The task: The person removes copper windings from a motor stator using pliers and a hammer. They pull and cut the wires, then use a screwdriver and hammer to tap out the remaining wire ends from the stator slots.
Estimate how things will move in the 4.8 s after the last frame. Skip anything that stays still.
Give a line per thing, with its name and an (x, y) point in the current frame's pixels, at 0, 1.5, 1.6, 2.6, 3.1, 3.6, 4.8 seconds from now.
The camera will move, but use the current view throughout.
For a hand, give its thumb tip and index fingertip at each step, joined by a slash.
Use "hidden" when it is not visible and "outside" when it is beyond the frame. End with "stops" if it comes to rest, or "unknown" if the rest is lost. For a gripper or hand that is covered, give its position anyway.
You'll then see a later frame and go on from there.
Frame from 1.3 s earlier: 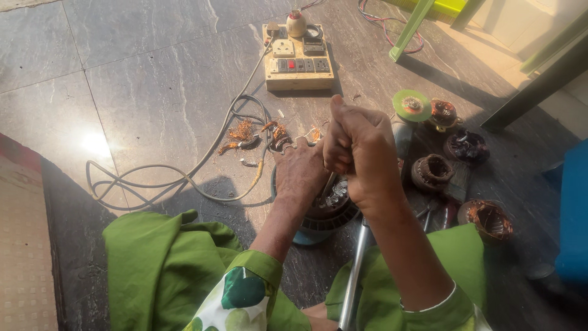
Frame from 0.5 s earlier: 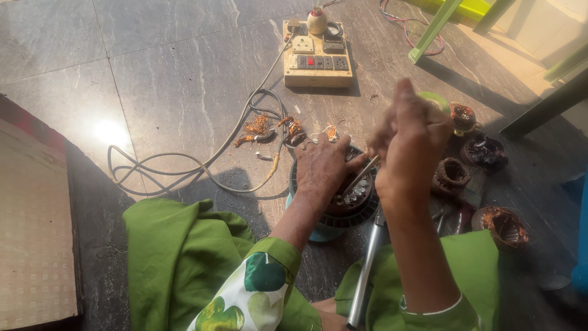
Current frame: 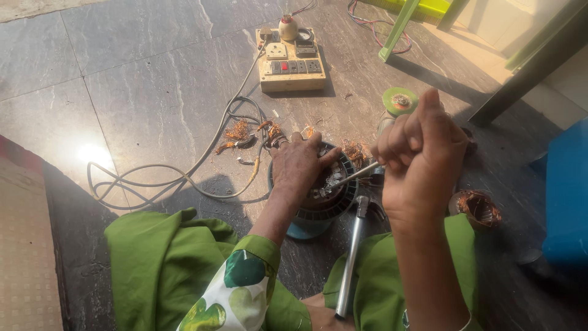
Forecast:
green-handled screwdriver: (377, 165) (369, 171) (369, 170) (343, 170) (335, 166) stops
left hand: (343, 152)/(320, 150) (343, 153)/(320, 150) (343, 154)/(320, 150) (335, 164)/(339, 156) (332, 186)/(337, 176) stops
right hand: (435, 103)/(421, 154) (423, 111)/(420, 157) (422, 108)/(419, 156) (369, 111)/(379, 157) (351, 103)/(363, 144) (354, 113)/(366, 148) (342, 103)/(353, 147)

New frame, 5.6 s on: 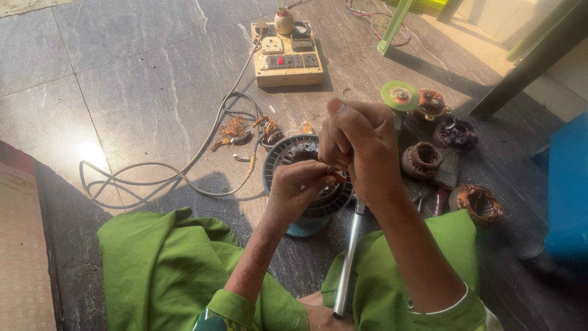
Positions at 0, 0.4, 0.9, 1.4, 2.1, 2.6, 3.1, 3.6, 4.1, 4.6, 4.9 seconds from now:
green-handled screwdriver: (335, 165) (335, 146) (327, 141) (334, 145) (333, 146) (338, 153) (345, 155) (349, 154) (339, 157) (369, 170) (370, 169)
steel claw hammer: (352, 246) (352, 246) (348, 244) (442, 174) (444, 123) (473, 90) (572, 31) outside (458, 142) (516, 116) (487, 152)
left hand: (333, 178)/(338, 171) (330, 174)/(337, 163) (326, 173)/(331, 161) (327, 170)/(333, 165) (328, 173)/(335, 165) (329, 176)/(337, 169) (334, 179)/(343, 174) (340, 182)/(348, 176) (344, 186)/(351, 183) (356, 197)/(363, 190) (360, 197)/(368, 191)
right hand: (340, 104)/(354, 147) (345, 119)/(339, 122) (340, 220)/(352, 215) (438, 168)/(428, 145) (458, 138)/(449, 93) (468, 108)/(455, 47) (509, 86)/(480, 33) (526, 137)/(518, 80) (481, 171)/(470, 139) (495, 118)/(484, 47) (525, 151)/(517, 97)

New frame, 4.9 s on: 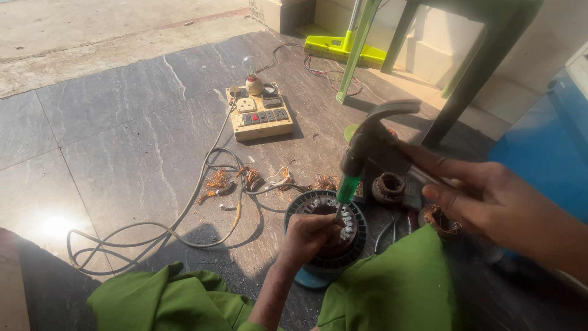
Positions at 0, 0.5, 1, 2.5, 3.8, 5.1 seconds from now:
green-handled screwdriver: (343, 201) (344, 210) (339, 215) (283, 186) hidden (325, 193)
steel claw hammer: (423, 175) (440, 172) (399, 203) (340, 268) (309, 256) (309, 256)
motor stator with white slot liners and cut windings: (326, 225) (326, 225) (326, 225) (326, 225) (281, 191) (281, 185)
left hand: (338, 227)/(345, 221) (339, 237)/(344, 229) (335, 242)/(339, 235) (288, 210)/(296, 192) (304, 171)/(283, 160) (273, 184)/(281, 167)
right hand: (449, 171)/(436, 132) (455, 187)/(445, 153) (404, 222)/(401, 179) (321, 254)/(328, 227) (302, 205)/(302, 232) (370, 161)/(353, 184)

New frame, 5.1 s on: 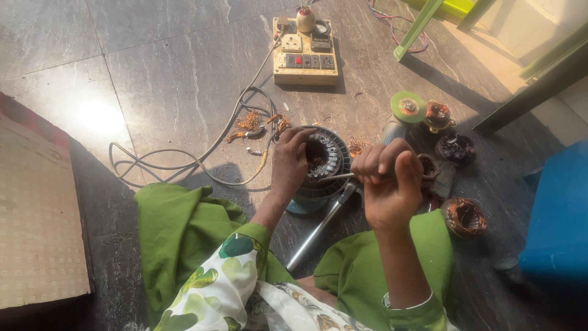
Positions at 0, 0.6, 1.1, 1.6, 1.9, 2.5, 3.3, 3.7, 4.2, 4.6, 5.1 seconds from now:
green-handled screwdriver: (356, 174) (336, 171) (339, 173) (333, 179) (329, 179) (346, 188) (357, 200) (359, 209) (359, 215) (344, 223) (369, 218)
left hand: (304, 142)/(316, 126) (305, 141)/(317, 132) (305, 147)/(320, 134) (300, 148)/(319, 139) (292, 150)/(313, 143) (295, 150)/(313, 141) (311, 191)/(310, 162) (312, 194)/(309, 172) (307, 197)/(309, 169) (307, 194)/(310, 167) (310, 190)/(315, 166)
right hand: (414, 155)/(388, 171) (368, 143)/(356, 175) (380, 156)/(365, 186) (366, 170)/(351, 200) (354, 173)/(342, 203) (381, 201)/(367, 224) (396, 216)/(376, 231) (396, 214)/(385, 240) (395, 222)/(392, 251) (354, 246)/(354, 273) (416, 230)/(404, 258)

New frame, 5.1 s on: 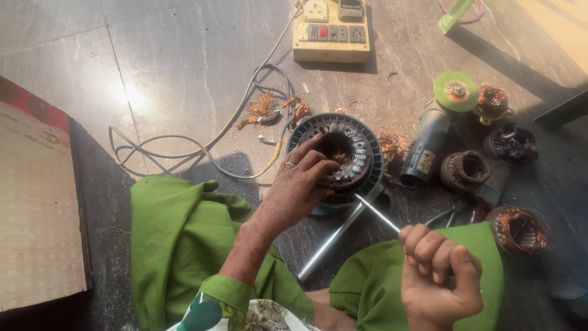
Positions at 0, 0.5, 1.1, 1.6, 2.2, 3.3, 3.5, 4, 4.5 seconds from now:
green-handled screwdriver: (401, 232) (391, 238) (408, 184) (412, 203) (398, 199) (409, 228) (431, 224) (451, 203) (445, 162)
left hand: (331, 192)/(338, 164) (333, 198)/(336, 170) (335, 189)/(339, 162) (336, 189)/(340, 164) (335, 191)/(336, 165) (350, 147)/(345, 149) (343, 145)/(342, 144) (345, 136)/(343, 145) (352, 135)/(341, 153)
right hand: (462, 255)/(442, 284) (434, 263)/(428, 292) (471, 157)/(453, 187) (476, 200)/(451, 226) (463, 186)/(433, 218) (481, 222)/(445, 252) (540, 226)/(480, 259) (585, 222)/(498, 249) (542, 117)/(512, 156)

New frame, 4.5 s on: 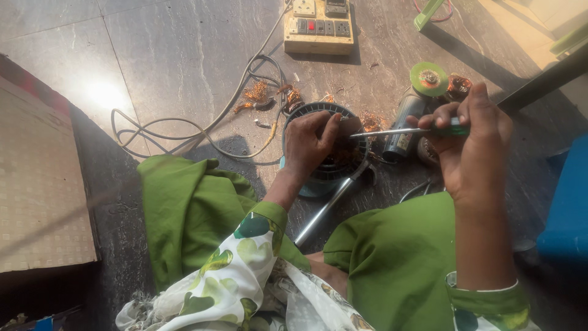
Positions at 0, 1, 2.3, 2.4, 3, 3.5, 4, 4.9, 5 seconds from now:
green-handled screwdriver: (418, 131) (410, 133) (418, 165) (414, 163) (381, 155) (386, 156) (411, 133) (401, 164) (408, 166)
motor stator with white slot liners and cut windings: (333, 129) (335, 134) (335, 139) (335, 137) (340, 134) (347, 137) (347, 141) (342, 147) (341, 143)
left hand: (340, 113)/(330, 131) (341, 118)/(334, 139) (328, 117)/(327, 140) (328, 115)/(329, 136) (332, 111)/(335, 133) (342, 116)/(339, 140) (347, 124)/(339, 148) (340, 126)/(334, 151) (338, 123)/(333, 147)
right hand: (489, 88)/(469, 123) (420, 141)/(428, 133) (421, 180)/(424, 163) (424, 175)/(415, 155) (413, 163)/(399, 143) (414, 159)/(417, 146) (446, 125)/(428, 116) (402, 170)/(414, 166) (412, 179)/(421, 169)

